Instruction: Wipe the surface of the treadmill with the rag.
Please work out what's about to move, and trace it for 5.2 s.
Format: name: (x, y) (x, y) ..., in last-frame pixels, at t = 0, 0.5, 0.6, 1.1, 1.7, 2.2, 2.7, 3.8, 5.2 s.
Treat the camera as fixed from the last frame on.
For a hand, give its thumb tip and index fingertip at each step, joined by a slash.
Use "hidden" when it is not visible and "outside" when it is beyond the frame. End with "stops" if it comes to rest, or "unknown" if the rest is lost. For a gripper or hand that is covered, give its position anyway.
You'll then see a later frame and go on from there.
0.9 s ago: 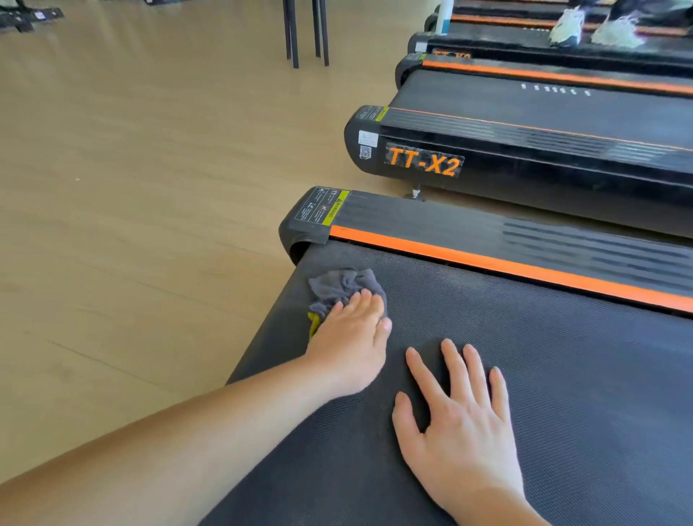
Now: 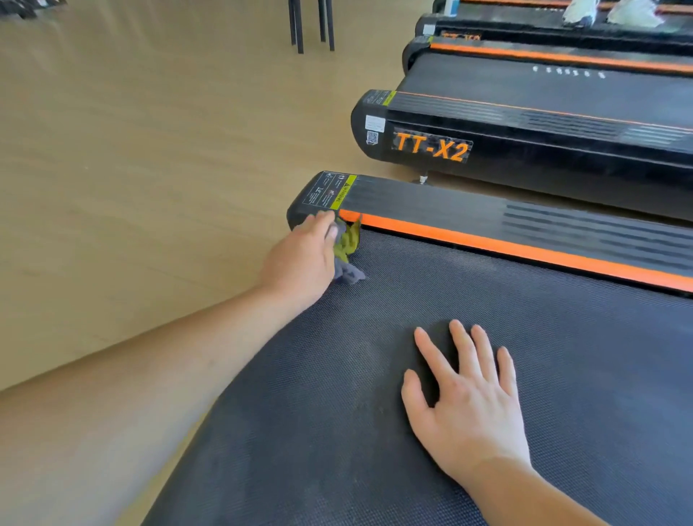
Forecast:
gray and olive-green rag: (345, 249) (382, 359) (382, 359) (362, 354) (306, 287) (404, 279) (479, 300) (305, 372) outside
left hand: (328, 230)/(330, 221) (286, 397)/(277, 344) (286, 409)/(276, 353) (280, 408)/(275, 347) (277, 408)/(270, 343) (274, 406)/(269, 342) (275, 403)/(268, 342) (259, 389)/(263, 347) outside
right hand: (411, 372)/(419, 326) (411, 373)/(420, 331) (414, 373)/(422, 332) (352, 410)/(348, 348) (295, 322)/(295, 290) (370, 304)/(377, 296) (444, 320)/(456, 301) (276, 452)/(289, 413) outside

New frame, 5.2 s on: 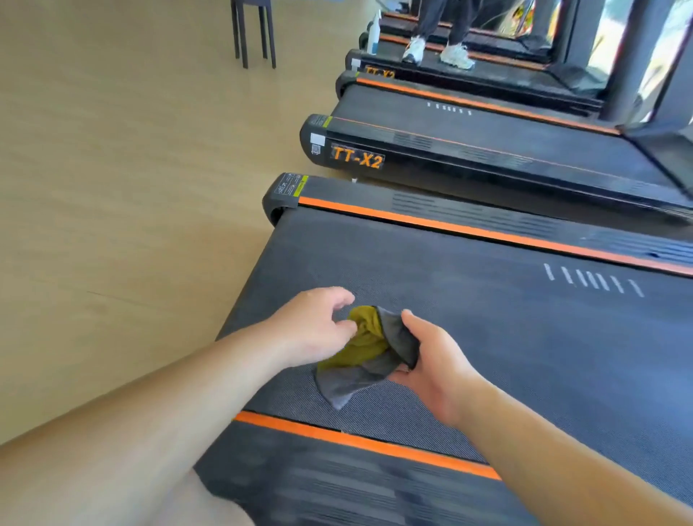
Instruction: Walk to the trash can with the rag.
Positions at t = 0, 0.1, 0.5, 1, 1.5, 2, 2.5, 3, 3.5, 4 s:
gray and olive-green rag: (366, 350) (386, 346) (409, 324) (327, 110) hidden hidden hidden hidden hidden outside
left hand: (357, 324)/(357, 297) (384, 346)/(379, 311) (401, 318)/(389, 321) (312, 121)/(320, 95) unknown
right hand: (402, 314)/(380, 322) (415, 309)/(388, 321) (407, 311)/(409, 297) (339, 83)/(338, 97) unknown

